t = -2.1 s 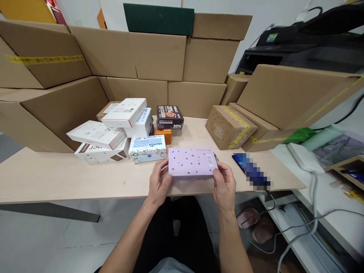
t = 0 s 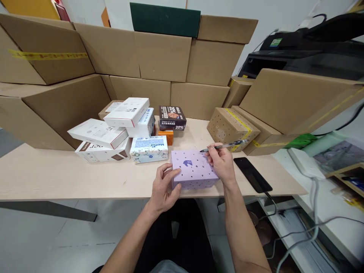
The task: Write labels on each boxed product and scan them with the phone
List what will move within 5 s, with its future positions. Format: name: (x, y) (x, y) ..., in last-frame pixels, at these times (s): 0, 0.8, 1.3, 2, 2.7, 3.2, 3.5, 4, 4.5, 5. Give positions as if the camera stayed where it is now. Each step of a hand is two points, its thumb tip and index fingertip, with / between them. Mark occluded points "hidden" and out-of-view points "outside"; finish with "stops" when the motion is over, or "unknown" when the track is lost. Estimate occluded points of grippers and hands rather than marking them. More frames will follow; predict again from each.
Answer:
black and clear pen: (222, 146) (218, 146) (226, 147) (215, 162) stops
black smartphone: (253, 174) (253, 174) (253, 174) (253, 174) (251, 172) (249, 170) (239, 174) (223, 176) (225, 175) (250, 171)
right hand: (209, 145)/(208, 148) (203, 150)/(203, 154) (211, 146)/(211, 150) (214, 164)/(216, 168) (244, 175)/(261, 168) (242, 175)/(259, 163) (228, 182)/(238, 171) (214, 184)/(218, 174) (215, 182)/(221, 173) (244, 174)/(254, 166)

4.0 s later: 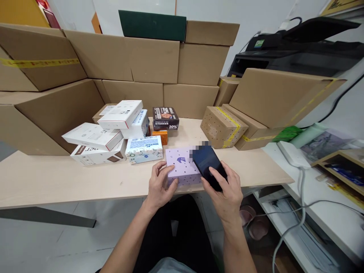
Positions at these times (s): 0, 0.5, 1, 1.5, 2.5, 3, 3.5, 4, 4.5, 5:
purple patterned box: (184, 166) (185, 166) (188, 165) (188, 163) (207, 130) (195, 128) (198, 127) stops
black smartphone: (210, 168) (212, 167) (239, 164) (240, 165) (239, 168) stops
dark brown 20% box: (166, 118) (166, 118) (166, 118) (166, 118) (166, 118) (166, 118) (164, 119) (185, 130) (188, 160) (188, 158)
left hand: (175, 178)/(174, 167) (175, 178)/(174, 167) (174, 178)/(174, 167) (175, 178)/(174, 167) (166, 165)/(163, 155) (171, 168)/(170, 162) (172, 170)/(172, 163) (165, 166)/(162, 157) (163, 164)/(166, 156) (164, 165)/(168, 155)
right hand: (206, 178)/(209, 168) (207, 176)/(212, 166) (235, 168)/(244, 160) (237, 167)/(243, 161) (214, 148)/(229, 131) (197, 127)/(208, 125) (174, 114)/(175, 121) (205, 137)/(207, 127) (207, 162)/(207, 146) (214, 161)/(207, 150)

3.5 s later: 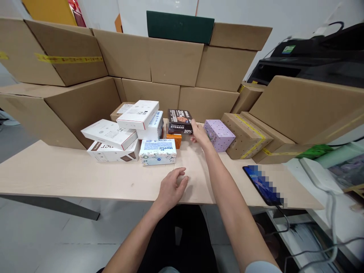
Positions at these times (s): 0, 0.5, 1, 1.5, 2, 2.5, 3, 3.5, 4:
black and clear pen: (229, 171) (229, 171) (229, 171) (229, 171) (229, 171) (229, 171) (229, 171) (223, 167) (258, 169)
dark brown 20% box: (180, 121) (205, 137) (205, 170) (206, 167) (206, 170) (205, 176) stops
left hand: (186, 177)/(186, 169) (179, 172)/(176, 162) (178, 170)/(180, 162) (179, 171)/(182, 161) (181, 175)/(182, 162) (178, 174)/(181, 176) (183, 175)/(180, 177) stops
right hand: (192, 118)/(190, 124) (226, 146)/(227, 134) (227, 173)/(226, 156) (235, 174)/(225, 160) (227, 174)/(226, 163) (224, 189)/(227, 177) (224, 190)/(225, 181) (225, 170)/(228, 172) (239, 162)/(242, 164)

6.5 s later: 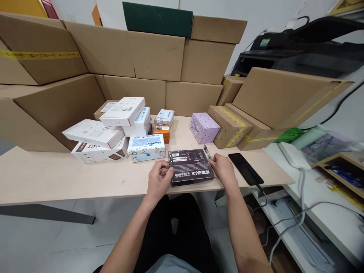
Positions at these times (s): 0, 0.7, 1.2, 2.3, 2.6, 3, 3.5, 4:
black smartphone: (246, 168) (244, 166) (238, 167) (216, 169) (224, 168) (240, 166) (243, 169) (243, 169)
left hand: (172, 167)/(169, 168) (172, 167)/(170, 168) (172, 168)/(169, 168) (172, 168)/(170, 168) (172, 168)/(170, 168) (172, 168)/(169, 168) (174, 167)/(171, 163) (161, 164)/(164, 158)
right hand: (207, 159)/(212, 164) (239, 170)/(254, 164) (234, 174)/(247, 163) (212, 180)/(215, 169) (219, 177)/(225, 166) (237, 172)/(243, 164) (214, 186)/(217, 166) (210, 186)/(207, 167)

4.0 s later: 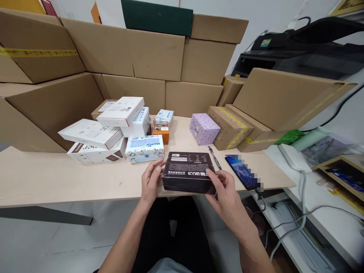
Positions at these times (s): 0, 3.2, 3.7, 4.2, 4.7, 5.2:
dark brown 20% box: (189, 171) (195, 128) stops
white and blue floral tissue pack: (145, 149) (185, 159) (185, 158) (187, 165) stops
left hand: (160, 165)/(164, 160) (157, 165)/(156, 166) (167, 161)/(166, 161) (165, 165)/(165, 161) (170, 165)/(166, 160) (172, 174)/(163, 154)
right hand: (210, 189)/(208, 170) (210, 152)/(199, 158) (202, 157)/(200, 155) (212, 158)/(204, 161) (202, 160)/(203, 160) (209, 163)/(207, 162)

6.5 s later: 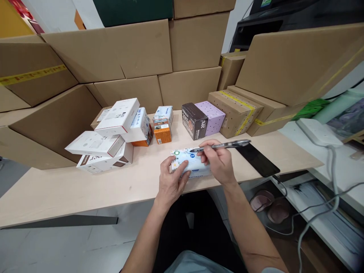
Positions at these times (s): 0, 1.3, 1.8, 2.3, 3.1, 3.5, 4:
black and clear pen: (221, 146) (232, 143) (212, 148) (215, 151) (215, 151) hidden hidden
black smartphone: (258, 159) (258, 159) (258, 159) (253, 155) (242, 165) (223, 169) (221, 170)
right hand: (206, 145)/(203, 148) (216, 141)/(212, 146) (213, 153)/(217, 155) (243, 159)/(265, 148) (238, 176)/(253, 161) (219, 182)/(224, 172) (217, 180)/(220, 171)

